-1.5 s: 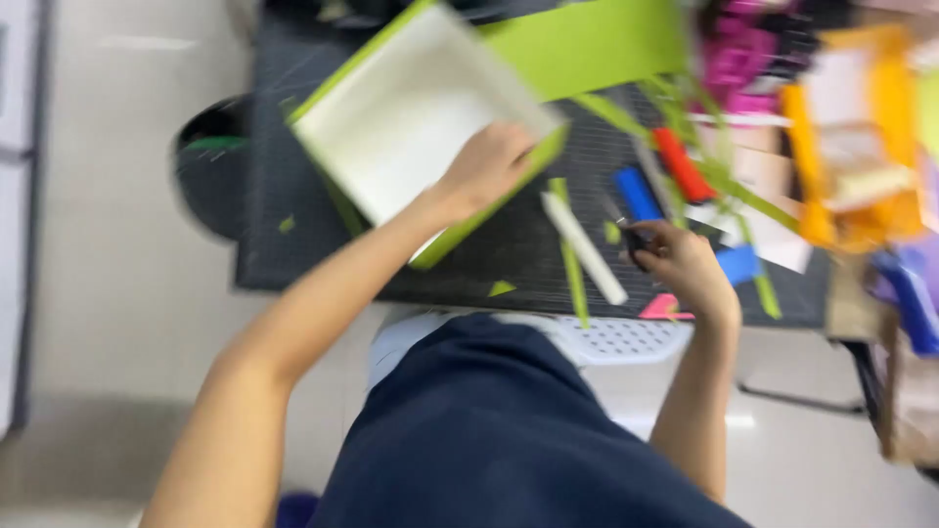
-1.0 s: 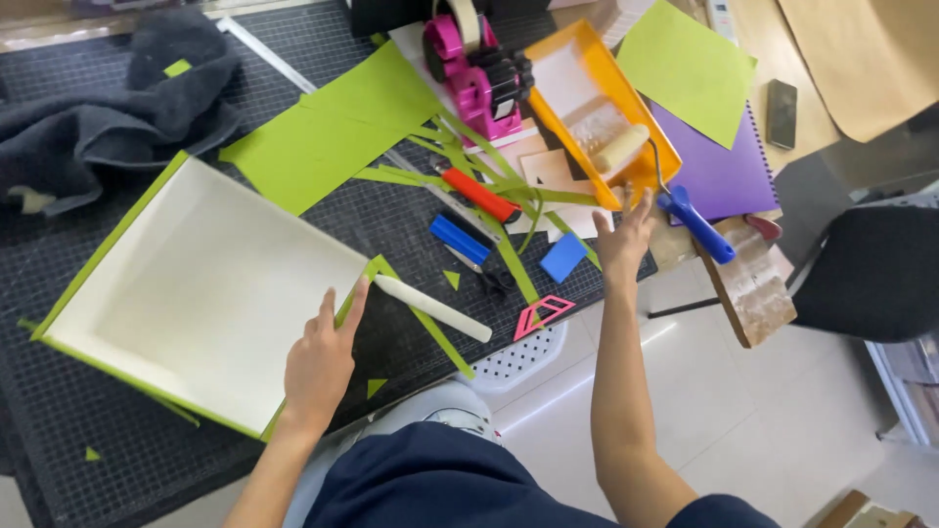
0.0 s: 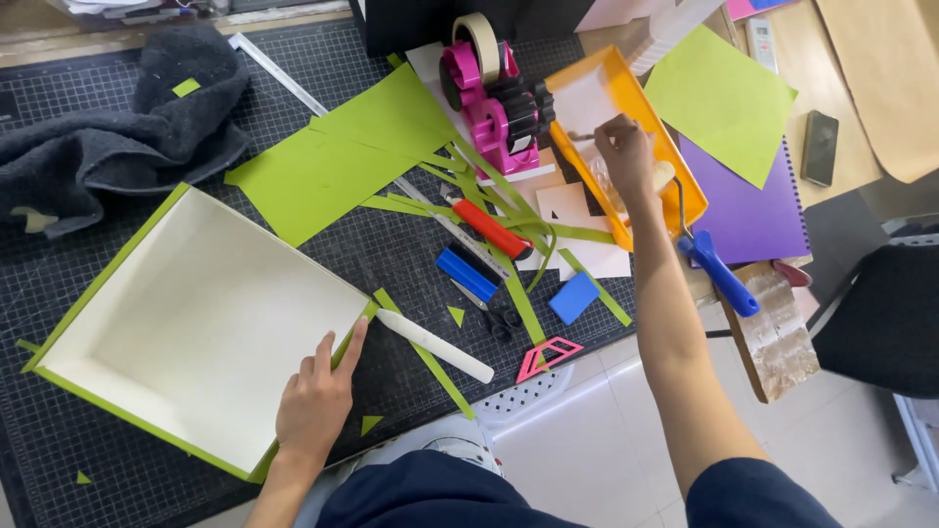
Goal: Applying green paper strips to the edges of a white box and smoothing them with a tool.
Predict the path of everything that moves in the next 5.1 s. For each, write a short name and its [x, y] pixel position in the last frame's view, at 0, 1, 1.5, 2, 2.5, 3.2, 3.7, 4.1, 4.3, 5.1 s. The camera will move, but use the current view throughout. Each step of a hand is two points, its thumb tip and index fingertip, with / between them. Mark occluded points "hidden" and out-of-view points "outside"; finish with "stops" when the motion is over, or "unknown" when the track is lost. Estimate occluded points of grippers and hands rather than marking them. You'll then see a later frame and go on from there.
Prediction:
white box with green paper covering: [202, 329] [194, 344] [199, 351] [193, 351] [199, 335] [189, 353] [176, 363] [184, 351] [191, 345] [208, 319]
wooden-handled glue brush: [599, 135] [677, 146] [363, 422] [317, 487] [387, 381] [312, 481] [281, 526] [324, 440] [337, 457] [397, 346]
left hand: [328, 361]/[361, 323] [350, 429]/[347, 395] [258, 479]/[226, 435] [251, 483]/[223, 434] [257, 471]/[233, 431] [254, 478]/[207, 434] [243, 484]/[200, 441] [252, 475]/[211, 433] [258, 471]/[218, 428] [269, 456]/[235, 425]
right hand: [598, 127]/[593, 135] [684, 136]/[672, 148] [328, 426]/[324, 415] [276, 473]/[278, 480] [346, 365]/[345, 372] [274, 481]/[283, 478] [241, 515]/[248, 518] [304, 431]/[303, 443] [293, 449]/[294, 458] [351, 351]/[354, 355]

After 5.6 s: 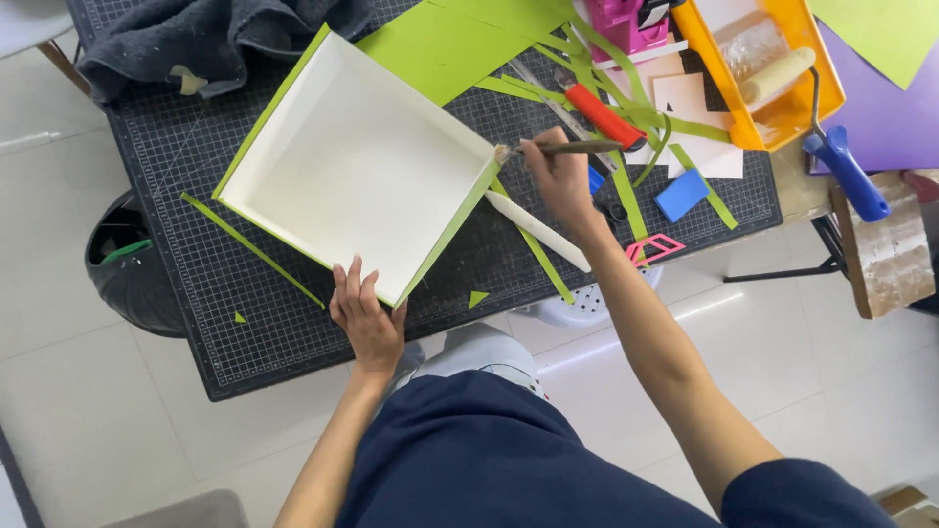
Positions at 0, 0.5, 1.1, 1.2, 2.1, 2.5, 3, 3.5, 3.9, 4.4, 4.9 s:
white box with green paper covering: [359, 169] [356, 169] [354, 171] [355, 171] [349, 196] [349, 197] [347, 188] [351, 176] [354, 177] [369, 169] [359, 166]
wooden-handled glue brush: [560, 148] [553, 175] [555, 165] [569, 165] [458, 313] [440, 327] [486, 263] [575, 162] [732, 117] [756, 105] [756, 105]
white bone folder: [537, 230] [537, 230] [537, 230] [537, 230] [537, 230] [537, 230] [537, 230] [537, 230] [537, 230] [537, 230] [579, 194]
left hand: [410, 301]/[377, 276] [409, 300]/[376, 276] [409, 303]/[376, 277] [408, 301]/[375, 276] [399, 314]/[362, 273] [398, 315]/[364, 275] [397, 315]/[364, 273] [400, 312]/[365, 272] [387, 317]/[347, 273] [460, 223]/[486, 167] [482, 222]/[499, 144]
right hand: [525, 146]/[530, 154] [519, 165]/[522, 164] [516, 168]/[521, 174] [526, 158]/[524, 165] [417, 317]/[424, 324] [398, 329]/[405, 337] [443, 271]/[447, 273] [533, 152]/[536, 155] [709, 75]/[713, 76] [608, 189]/[599, 174] [542, 220]/[543, 198]

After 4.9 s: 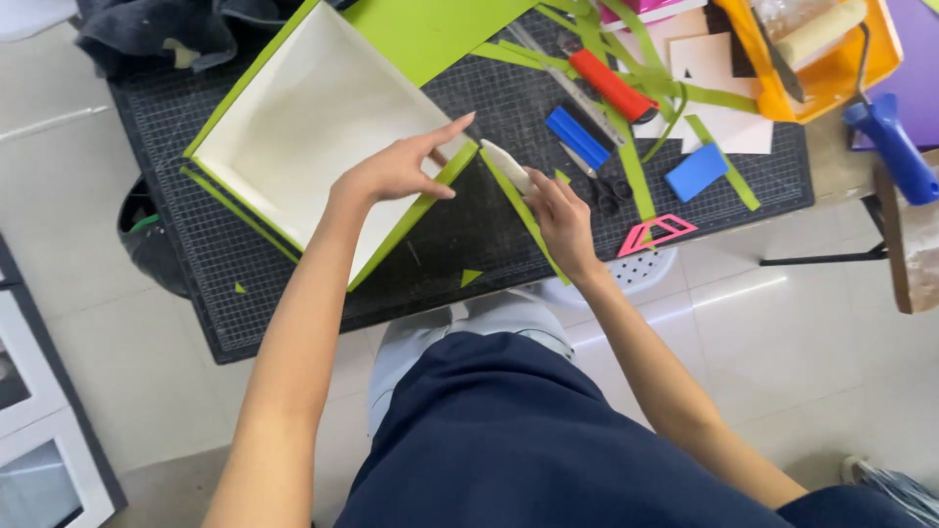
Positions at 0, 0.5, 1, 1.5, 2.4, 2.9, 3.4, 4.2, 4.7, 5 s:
white box with green paper covering: [326, 139] [319, 150] [321, 147] [308, 149] [324, 155] [321, 156] [320, 154] [303, 155] [307, 150] [321, 159]
white bone folder: [514, 173] [395, 301] [551, 144] [546, 177] [546, 177] [546, 177] [546, 177] [546, 177] [545, 163] [553, 126]
left hand: [456, 198]/[476, 115] [436, 142]/[464, 118] [445, 214]/[463, 120] [428, 240]/[460, 150] [433, 201]/[435, 210] [380, 247]/[383, 250] [370, 246]/[372, 244] [294, 290]/[296, 291] [315, 290]/[312, 288] [379, 288]/[364, 278]
right hand: [526, 198]/[527, 173] [427, 304]/[388, 292] [562, 171]/[564, 140] [475, 225]/[448, 215] [447, 198]/[442, 201] [443, 199]/[441, 204] [405, 226]/[405, 227] [354, 254]/[362, 260] [542, 192]/[568, 185] [541, 179]/[549, 165]

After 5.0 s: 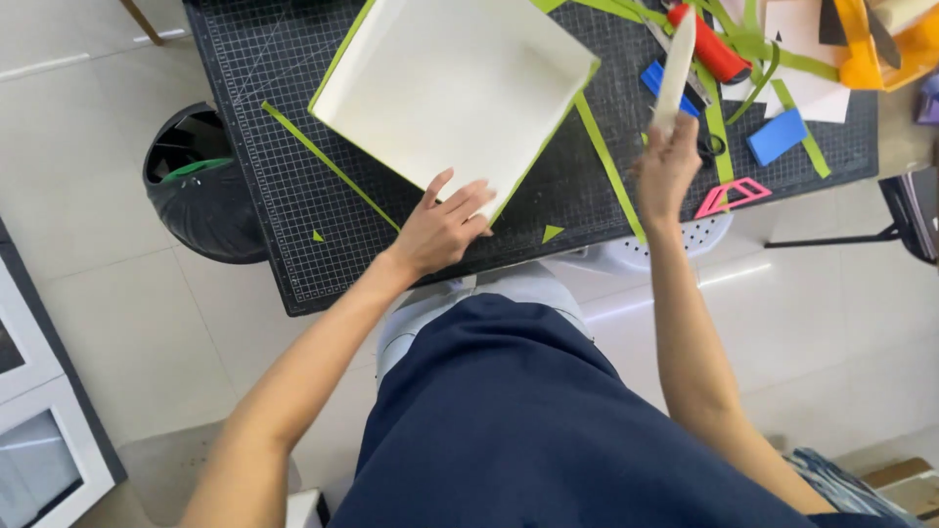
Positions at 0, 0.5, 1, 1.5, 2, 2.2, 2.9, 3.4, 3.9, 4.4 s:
white box with green paper covering: [452, 91] [448, 97] [451, 88] [466, 69] [466, 67] [468, 69] [458, 82] [457, 78] [457, 78] [406, 44]
white bone folder: [675, 73] [496, 162] [473, 170] outside [592, 7] [592, 3] [517, 129] [530, 98] [644, 82] [550, 156]
left hand: [499, 231]/[480, 222] [497, 224]/[485, 169] [494, 220]/[486, 169] [510, 224]/[501, 163] [513, 221]/[508, 162] [515, 223]/[510, 163] [501, 226]/[484, 173] [503, 232]/[485, 179] [371, 64]/[329, 14] [413, 44]/outside
right hand: [656, 128]/[668, 113] [500, 210]/[503, 174] [487, 226]/[488, 187] [618, 44]/outside [630, 16]/[611, 21] [611, 31]/[596, 37] [534, 169]/[538, 134] [558, 142]/[554, 113] [651, 84]/[600, 91] [544, 187]/[555, 141]

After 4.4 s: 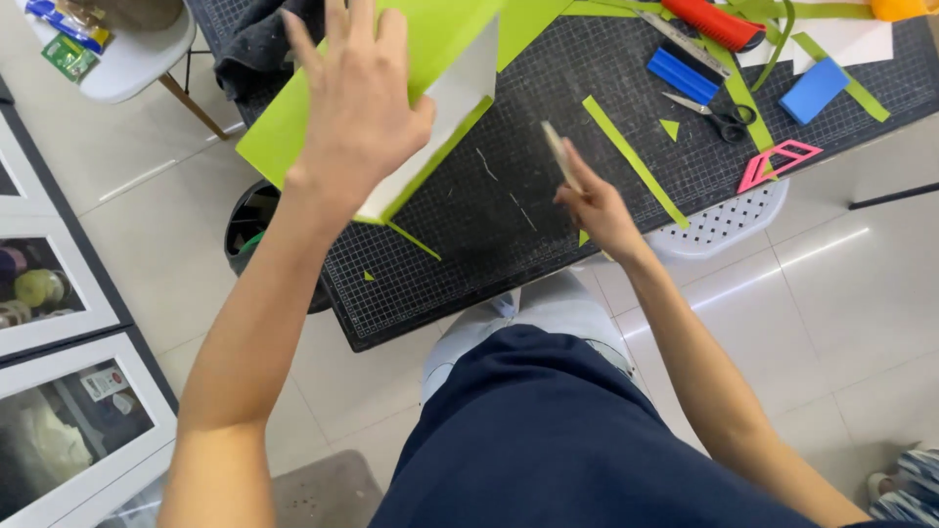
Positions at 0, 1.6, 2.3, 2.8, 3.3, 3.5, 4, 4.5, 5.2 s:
white box with green paper covering: [403, 95] hidden [429, 88] [435, 84] [432, 90] [435, 82] [432, 77] [414, 56] [418, 40]
white bone folder: [563, 161] [519, 185] [509, 182] [525, 133] [532, 133] [531, 127] [528, 119] [586, 54] outside
right hand: [563, 191]/[565, 147] [485, 182]/[477, 161] [500, 167]/[487, 142] [509, 122]/[496, 96] [509, 135]/[497, 109] [512, 117]/[504, 92] [514, 105]/[508, 89] [586, 85]/[583, 97] outside

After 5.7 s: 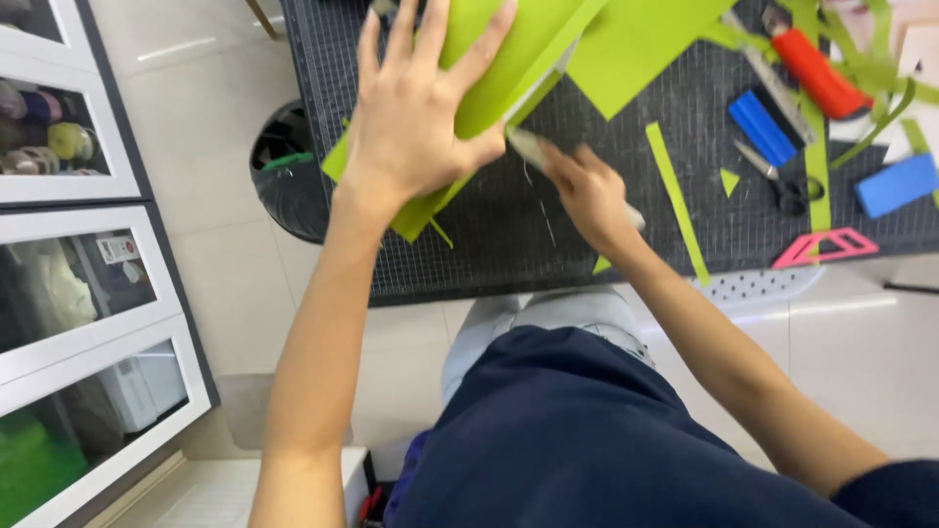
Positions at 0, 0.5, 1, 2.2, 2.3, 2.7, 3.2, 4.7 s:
white box with green paper covering: [467, 88] [459, 113] [454, 113] [456, 120] [455, 119] [451, 126] [452, 131] [455, 110]
white bone folder: [558, 169] [516, 180] [500, 192] [477, 232] [475, 229] [478, 232] [498, 212] [579, 143]
left hand: [507, 130]/[511, 10] [504, 129]/[496, 52] [502, 132]/[492, 56] [496, 123]/[485, 56] [495, 124]/[484, 60] [495, 128]/[476, 86] [496, 131]/[471, 92] [488, 153]/[500, 36]
right hand: [558, 169]/[550, 144] [513, 192]/[505, 167] [503, 205]/[478, 190] [481, 235]/[456, 208] [480, 233]/[457, 209] [497, 222]/[473, 192] [502, 218]/[485, 190] [549, 144]/[558, 123]

